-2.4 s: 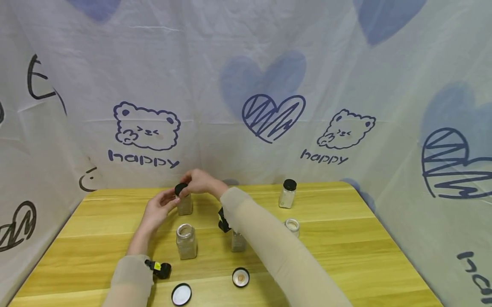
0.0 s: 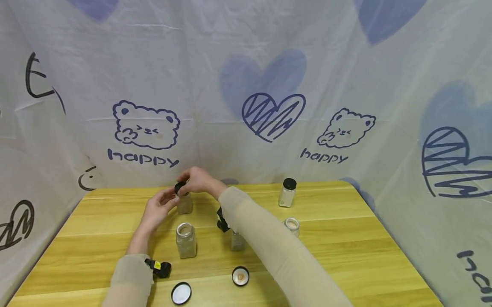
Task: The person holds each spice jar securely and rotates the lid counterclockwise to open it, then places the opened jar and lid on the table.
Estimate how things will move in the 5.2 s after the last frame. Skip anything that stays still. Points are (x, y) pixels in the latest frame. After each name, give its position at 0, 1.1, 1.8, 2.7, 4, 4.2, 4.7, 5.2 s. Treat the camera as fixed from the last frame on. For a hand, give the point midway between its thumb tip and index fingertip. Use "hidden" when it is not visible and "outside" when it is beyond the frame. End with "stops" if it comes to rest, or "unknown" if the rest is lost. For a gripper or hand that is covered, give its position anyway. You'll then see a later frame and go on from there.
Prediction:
black jar lid with white liner: (180, 187) (180, 186) (181, 187) (181, 187) (189, 171) (199, 169) (211, 181) (214, 195)
right hand: (181, 186) (181, 186) (181, 186) (181, 187) (189, 172) (199, 170) (211, 180) (214, 194)

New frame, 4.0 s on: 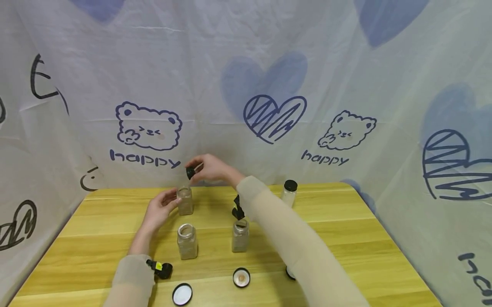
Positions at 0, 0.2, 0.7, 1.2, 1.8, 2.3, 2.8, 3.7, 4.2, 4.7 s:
black jar lid with white liner: (191, 172) (201, 170) (212, 182) (215, 196) (212, 208) stops
left hand: (181, 191) (181, 191) (181, 191) (181, 191) (181, 191) (181, 191) (180, 190) (206, 175) (264, 182) (275, 186)
right hand: (190, 173) (200, 171) (212, 181) (215, 195) (213, 207) (213, 210) (214, 187) (284, 165) (293, 167) (290, 175)

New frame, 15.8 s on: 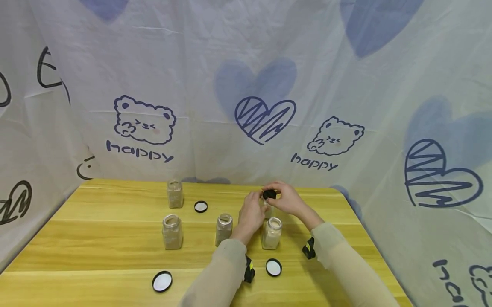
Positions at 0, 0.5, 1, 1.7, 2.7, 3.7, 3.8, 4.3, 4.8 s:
black jar lid with white liner: (270, 194) (270, 195) (270, 194) (269, 194) (274, 189) (283, 196) (283, 198) (287, 206) (288, 213)
right hand: (262, 192) (263, 193) (262, 192) (262, 192) (267, 187) (280, 193) (280, 195) (283, 202) (285, 208)

